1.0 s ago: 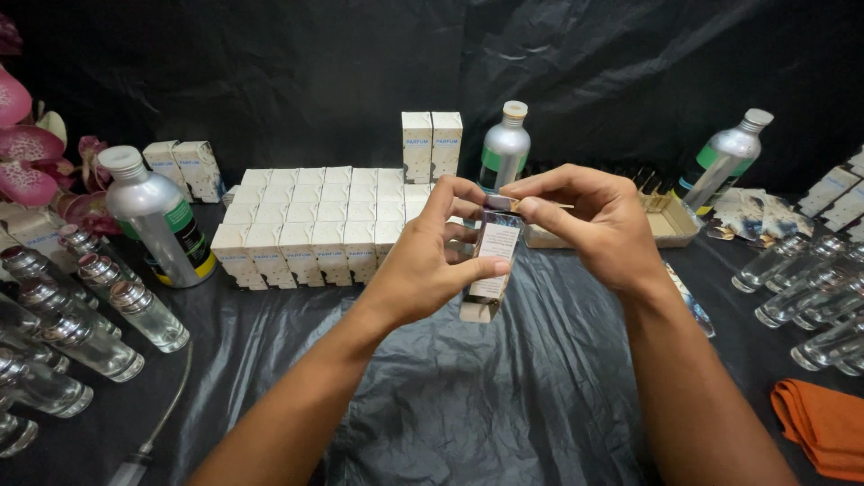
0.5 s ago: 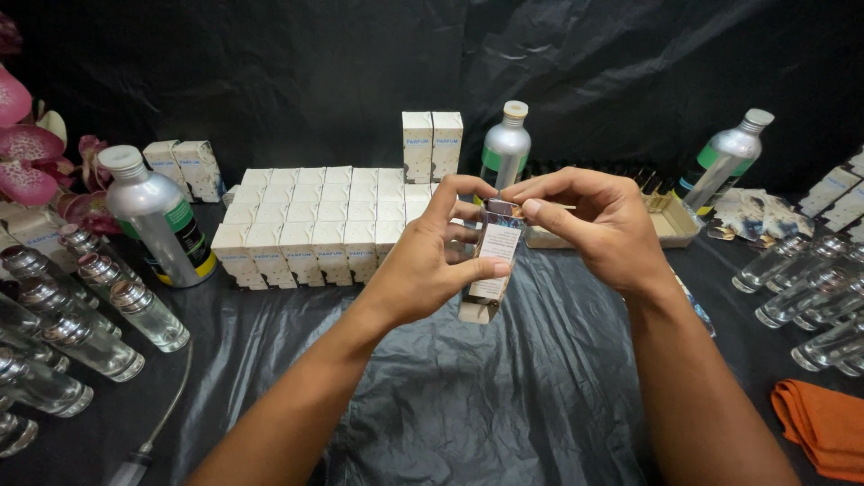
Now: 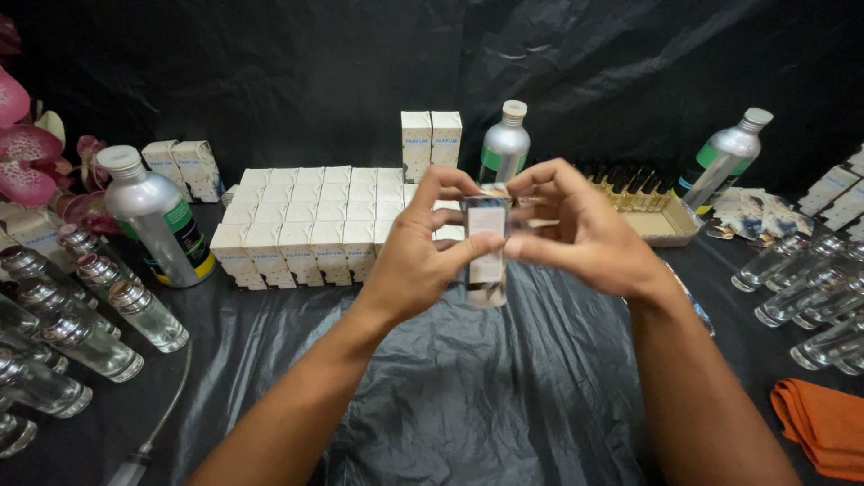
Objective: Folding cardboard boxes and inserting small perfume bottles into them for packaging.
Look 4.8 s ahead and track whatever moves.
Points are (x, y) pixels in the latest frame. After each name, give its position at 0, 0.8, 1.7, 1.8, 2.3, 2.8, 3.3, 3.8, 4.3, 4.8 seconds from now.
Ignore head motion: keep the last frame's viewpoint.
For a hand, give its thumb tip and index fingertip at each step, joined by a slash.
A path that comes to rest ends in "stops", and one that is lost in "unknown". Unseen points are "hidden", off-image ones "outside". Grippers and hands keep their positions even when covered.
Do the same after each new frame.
small printed cardboard perfume box: (486, 248) (557, 254) (589, 248) (588, 249) (586, 250) (531, 270) (463, 304) (449, 309) (451, 311) (455, 305)
small amber perfume bottle with black cap: hidden hidden (610, 197) (610, 197) (623, 195) (573, 181) (471, 283) hidden hidden hidden
left hand: (501, 237)/(476, 190) (540, 299)/(530, 262) (586, 268)/(575, 235) (587, 268)/(574, 236) (586, 268)/(573, 238) (530, 294)/(513, 262) (466, 329)/(449, 288) (452, 328)/(443, 296) (451, 329)/(445, 290) (455, 322)/(439, 271)
right hand: (511, 252)/(510, 184) (549, 266)/(550, 173) (618, 195)/(605, 180) (618, 195)/(603, 179) (624, 183)/(622, 173) (597, 169)/(593, 155) (481, 271)/(471, 260) (461, 294)/(442, 252) (461, 301)/(445, 261) (484, 284)/(484, 261)

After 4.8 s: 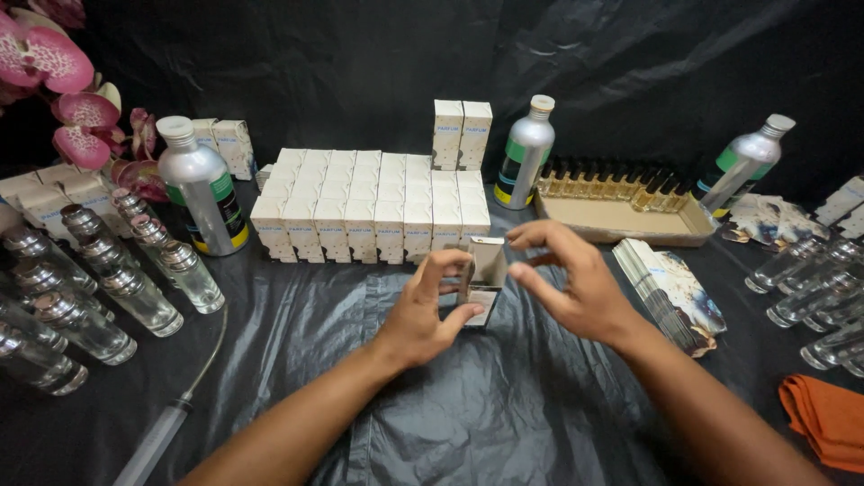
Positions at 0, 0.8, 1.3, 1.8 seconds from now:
left hand: (480, 305)/(468, 256) (480, 297)/(479, 272) (479, 297)/(467, 269) (496, 322)/(477, 254)
right hand: (513, 268)/(514, 248) (496, 258)/(486, 252) (489, 277)/(488, 274) (484, 302)/(489, 272)

